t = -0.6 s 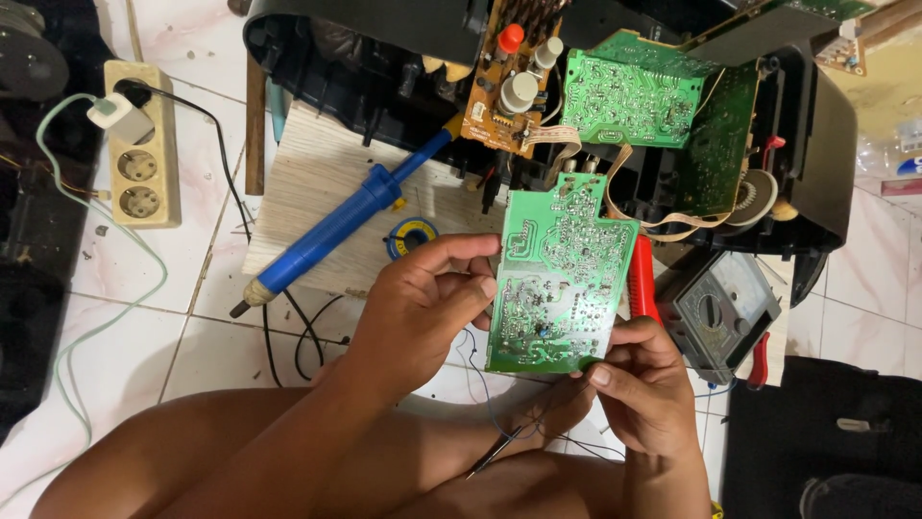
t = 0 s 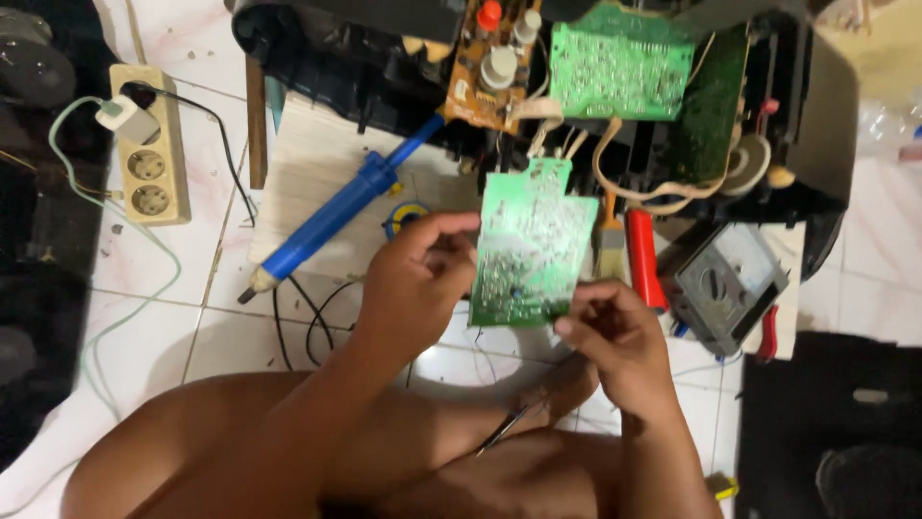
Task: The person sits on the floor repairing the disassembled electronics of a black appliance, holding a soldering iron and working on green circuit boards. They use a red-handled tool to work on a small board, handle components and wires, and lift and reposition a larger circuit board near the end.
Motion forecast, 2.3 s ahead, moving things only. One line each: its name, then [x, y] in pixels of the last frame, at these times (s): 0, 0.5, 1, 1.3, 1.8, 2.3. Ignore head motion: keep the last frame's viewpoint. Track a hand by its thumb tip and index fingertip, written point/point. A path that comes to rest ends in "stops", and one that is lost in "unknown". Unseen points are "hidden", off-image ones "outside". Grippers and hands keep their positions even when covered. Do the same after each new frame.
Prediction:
green circuit board with a narrow tab: [530, 251] [520, 242] [500, 238] [493, 235] [523, 251] [523, 251]
left hand: [471, 265]/[480, 225] [473, 260]/[482, 220] [470, 262]/[480, 227] [459, 270]/[472, 232] [398, 284]/[399, 243] [384, 270]/[383, 242]
right hand: [560, 331]/[571, 300] [636, 381]/[643, 367] unknown

